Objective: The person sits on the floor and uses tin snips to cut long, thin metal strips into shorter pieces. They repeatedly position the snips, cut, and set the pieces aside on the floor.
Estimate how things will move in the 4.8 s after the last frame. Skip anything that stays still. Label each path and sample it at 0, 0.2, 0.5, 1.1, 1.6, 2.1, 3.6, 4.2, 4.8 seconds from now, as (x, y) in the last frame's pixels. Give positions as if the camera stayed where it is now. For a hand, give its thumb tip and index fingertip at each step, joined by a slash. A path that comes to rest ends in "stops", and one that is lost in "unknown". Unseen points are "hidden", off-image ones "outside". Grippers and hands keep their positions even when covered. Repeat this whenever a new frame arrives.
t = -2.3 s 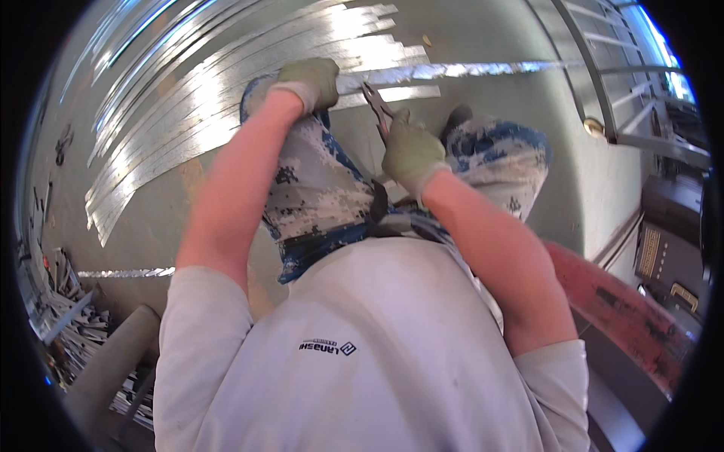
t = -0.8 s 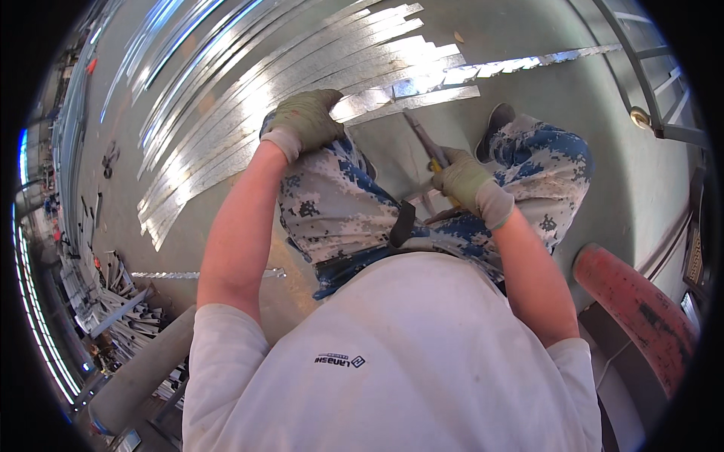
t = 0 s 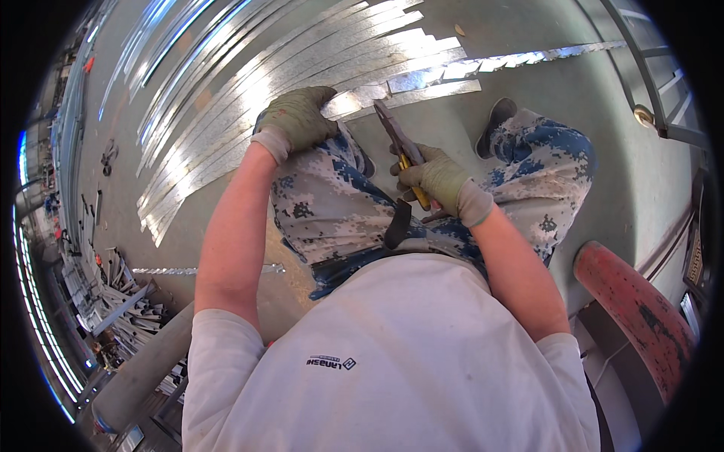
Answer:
pliers with yellow and red handles: (402, 144) (402, 145) (399, 138) (406, 122) (418, 126) (377, 141) (375, 140) (379, 139) (384, 141)
long notched metal strip: (464, 69) (463, 70) (464, 65) (468, 65) (465, 58) (461, 57) (453, 57) (463, 54) (463, 53)
left hand: (335, 128)/(331, 93) (333, 128)/(330, 93) (330, 127)/(332, 92) (345, 94)/(336, 83) (335, 75)/(333, 83) (329, 66)/(326, 84) (346, 74)/(337, 86) (357, 73)/(352, 84) (357, 70)/(351, 83)
right hand: (397, 178)/(391, 156) (392, 178)/(387, 162) (401, 166)/(409, 152) (409, 150)/(421, 139) (416, 158)/(421, 143) (373, 177)/(375, 162) (371, 179)/(369, 167) (367, 178)/(366, 168) (372, 178)/(372, 165)

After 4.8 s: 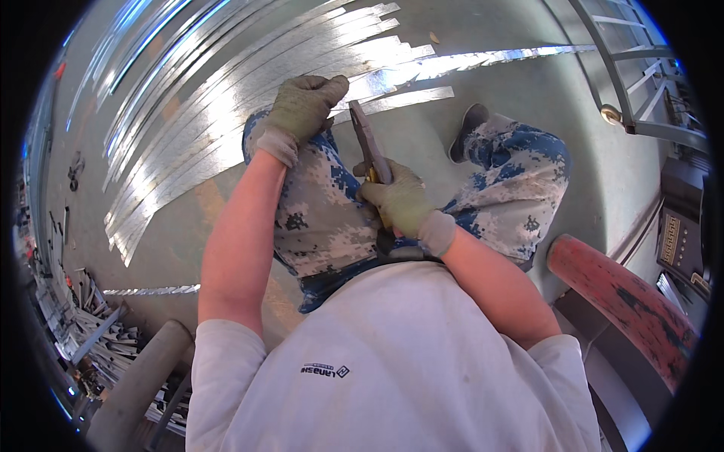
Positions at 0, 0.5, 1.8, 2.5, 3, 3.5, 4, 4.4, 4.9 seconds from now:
pliers with yellow and red handles: (371, 149) (368, 152) (365, 154) (375, 147) (385, 107) (396, 115) (386, 152) (366, 155) (363, 157)
long notched metal strip: (452, 63) (455, 63) (463, 64) (458, 68) (472, 76) (481, 74) (473, 67) (467, 62) (466, 61)
left hand: (348, 77)/(338, 90) (339, 80)/(329, 95) (352, 96)/(324, 101) (345, 76)/(334, 93) (360, 69)/(352, 85) (364, 71)/(359, 86) (366, 73)/(353, 83) (342, 72)/(332, 84) (341, 76)/(332, 84)
right hand: (361, 187)/(359, 173) (359, 191)/(354, 174) (374, 188)/(378, 167) (374, 188)/(380, 146) (400, 132)/(425, 121) (409, 135)/(438, 118) (389, 197)/(382, 173) (371, 199)/(362, 184) (369, 205)/(360, 179)

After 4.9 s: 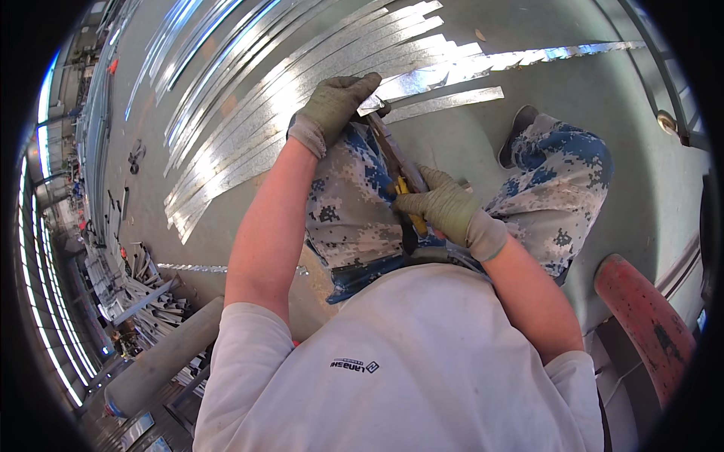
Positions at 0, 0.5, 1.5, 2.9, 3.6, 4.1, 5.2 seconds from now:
pliers with yellow and red handles: (396, 158) (398, 153) (397, 156) (401, 161) (398, 159) (408, 152) (405, 146)
left hand: (375, 80)/(371, 87) (380, 81)/(377, 85) (385, 82)/(377, 92) (397, 87)/(380, 94) (395, 89)/(381, 94) (400, 84)/(386, 97) (403, 83)/(387, 95)
right hand: (397, 205)/(395, 179) (393, 194)/(389, 175) (395, 201)/(388, 183) (393, 203)/(393, 184) (394, 201)/(390, 186) (414, 192)/(425, 171) (409, 180)/(433, 163)

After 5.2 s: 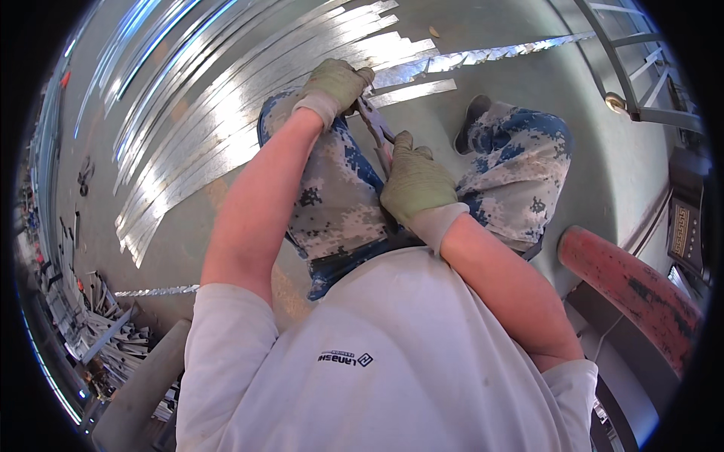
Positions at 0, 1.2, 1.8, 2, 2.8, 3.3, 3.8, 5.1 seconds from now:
pliers with yellow and red handles: (378, 131) (391, 146) (443, 129) (466, 106) (460, 93) (474, 83) (490, 80) (423, 68)
long notched metal strip: (464, 58) (476, 63) (480, 53) (497, 54) (521, 66) (465, 81) (456, 86) (487, 62)
left hand: (372, 72)/(353, 85) (372, 90)/(354, 102) (326, 78)/(317, 98) (301, 90)/(296, 113) (298, 120)/(297, 151) (318, 132)/(323, 154) (322, 143)/(324, 164) (115, 224)/(136, 177)
right hand: (385, 163)/(405, 147) (403, 176)/(414, 155) (430, 154)/(430, 140) (447, 128)/(448, 113) (444, 108)/(441, 104) (458, 93)/(453, 78) (478, 89)/(467, 68) (397, 95)/(387, 70)

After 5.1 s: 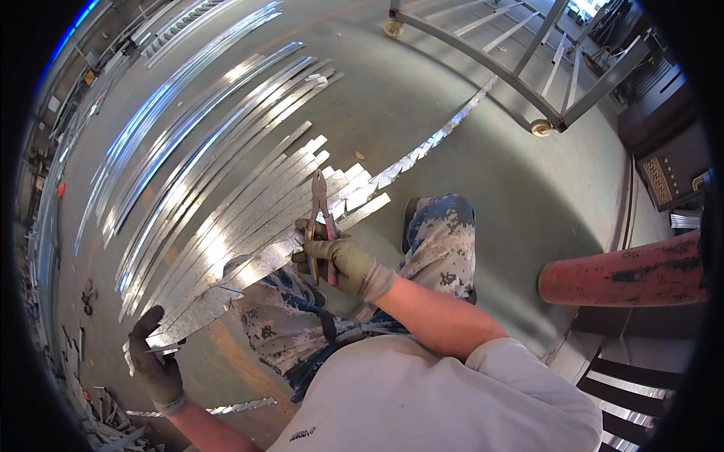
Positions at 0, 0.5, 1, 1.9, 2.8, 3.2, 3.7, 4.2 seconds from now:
pliers with yellow and red handles: (320, 215) (316, 211) (336, 218) (363, 179) (256, 182) (237, 187) (240, 209) (202, 177)
long notched metal strip: (356, 194) (355, 193) (361, 189) (258, 250) (205, 260) (180, 275) (173, 282) (136, 262)
left hand: (143, 336)/(152, 312) (226, 299)/(203, 258) (235, 276)/(229, 257) (118, 338)/(118, 296) (86, 327)/(84, 300) (82, 343)/(76, 315) (88, 336)/(87, 312) (75, 341)/(67, 318)
right hand: (306, 243)/(298, 224) (301, 239)/(293, 220) (326, 244)/(320, 226) (353, 202)/(353, 186) (277, 206)/(265, 197) (256, 210)/(247, 204) (253, 230)/(249, 222) (217, 204)/(216, 194)

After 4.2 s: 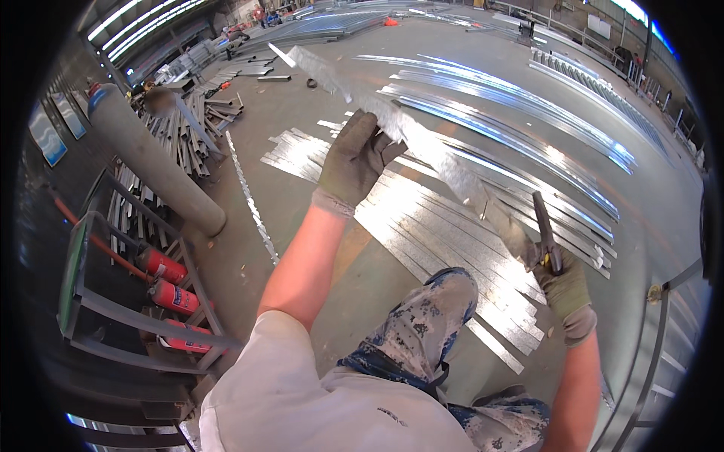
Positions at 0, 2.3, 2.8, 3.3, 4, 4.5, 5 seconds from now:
pliers with yellow and red handles: (549, 240) hidden hidden hidden (629, 144) (582, 186) (550, 193)
long notched metal strip: (481, 201) hidden hidden (401, 261) (428, 241) (462, 256) (428, 248)

